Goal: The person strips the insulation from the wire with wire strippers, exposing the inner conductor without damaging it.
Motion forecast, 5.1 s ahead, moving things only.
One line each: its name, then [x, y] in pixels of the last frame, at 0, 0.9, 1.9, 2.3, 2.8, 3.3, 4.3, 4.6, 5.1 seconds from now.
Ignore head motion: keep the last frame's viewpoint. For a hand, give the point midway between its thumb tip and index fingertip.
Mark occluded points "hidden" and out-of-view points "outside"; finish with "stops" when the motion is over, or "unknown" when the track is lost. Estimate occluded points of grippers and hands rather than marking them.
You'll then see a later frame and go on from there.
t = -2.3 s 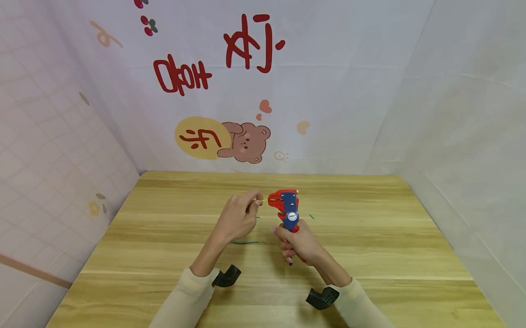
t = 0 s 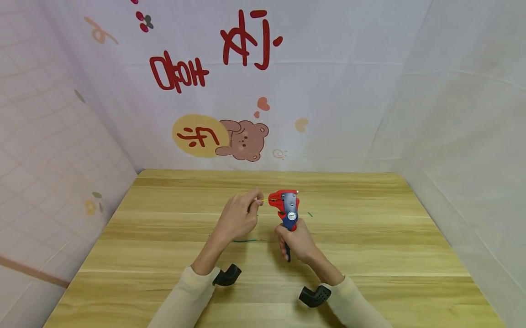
red and blue wire stripper: [292, 216] [291, 213] [292, 211] [292, 210] [293, 209] [293, 209] [318, 198] [325, 195] [323, 195]
yellow wire: [262, 201] [259, 199] [256, 198] [255, 199] [255, 200] [254, 200] [239, 196] [237, 196] [234, 202]
left hand: [260, 204] [259, 204] [255, 205] [255, 206] [254, 206] [253, 206] [240, 202] [238, 201] [240, 206]

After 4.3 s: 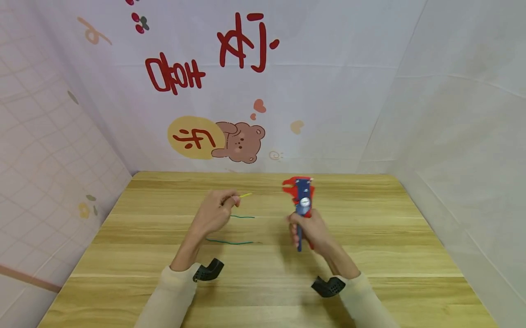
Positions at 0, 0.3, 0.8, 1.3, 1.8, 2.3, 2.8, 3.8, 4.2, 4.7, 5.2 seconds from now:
red and blue wire stripper: [314, 200] [321, 197] [319, 197] [322, 194] stops
yellow wire: [235, 198] [234, 197] [230, 203] [231, 211] [229, 217] [236, 225] [236, 228] stops
green wire: [236, 216] [236, 216] [236, 216] [236, 216] [236, 216] [236, 216] [236, 216] [236, 216] [242, 218] [244, 213] [248, 210]
left hand: [236, 204] [235, 203] [236, 208] [236, 215] [235, 221] [240, 230] [241, 228] [237, 217] [234, 219] [235, 217] [242, 212]

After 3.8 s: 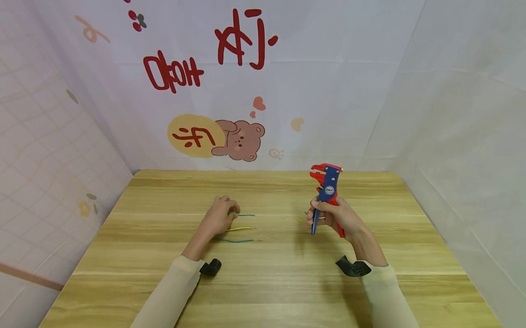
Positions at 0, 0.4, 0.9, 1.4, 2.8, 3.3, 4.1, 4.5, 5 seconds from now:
red and blue wire stripper: [329, 191] [327, 193] [327, 193] [326, 193] [316, 199] [312, 201] [308, 204] [307, 205] [303, 207]
green wire: [239, 215] [238, 216] [237, 211] [240, 206] [251, 197] [253, 196] [256, 193] [258, 196] [258, 197]
left hand: [237, 215] [234, 217] [235, 216] [241, 211] [253, 200] [255, 199] [257, 197] [261, 199] [260, 202]
right hand: [313, 206] [312, 207] [312, 209] [311, 210] [303, 217] [300, 221] [296, 225] [295, 226] [293, 229]

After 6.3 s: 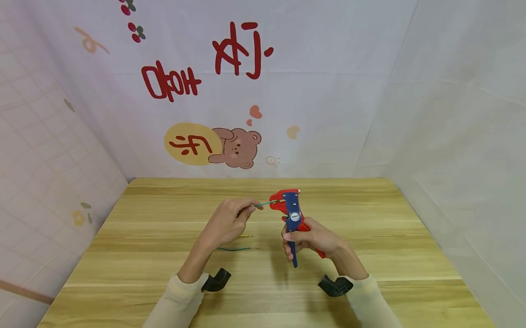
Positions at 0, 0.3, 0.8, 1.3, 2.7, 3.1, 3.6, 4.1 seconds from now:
red and blue wire stripper: [295, 217] [294, 218] [294, 218] [294, 219] [287, 220] stops
right hand: [285, 241] [285, 242] [284, 243] [284, 243] [275, 241] stops

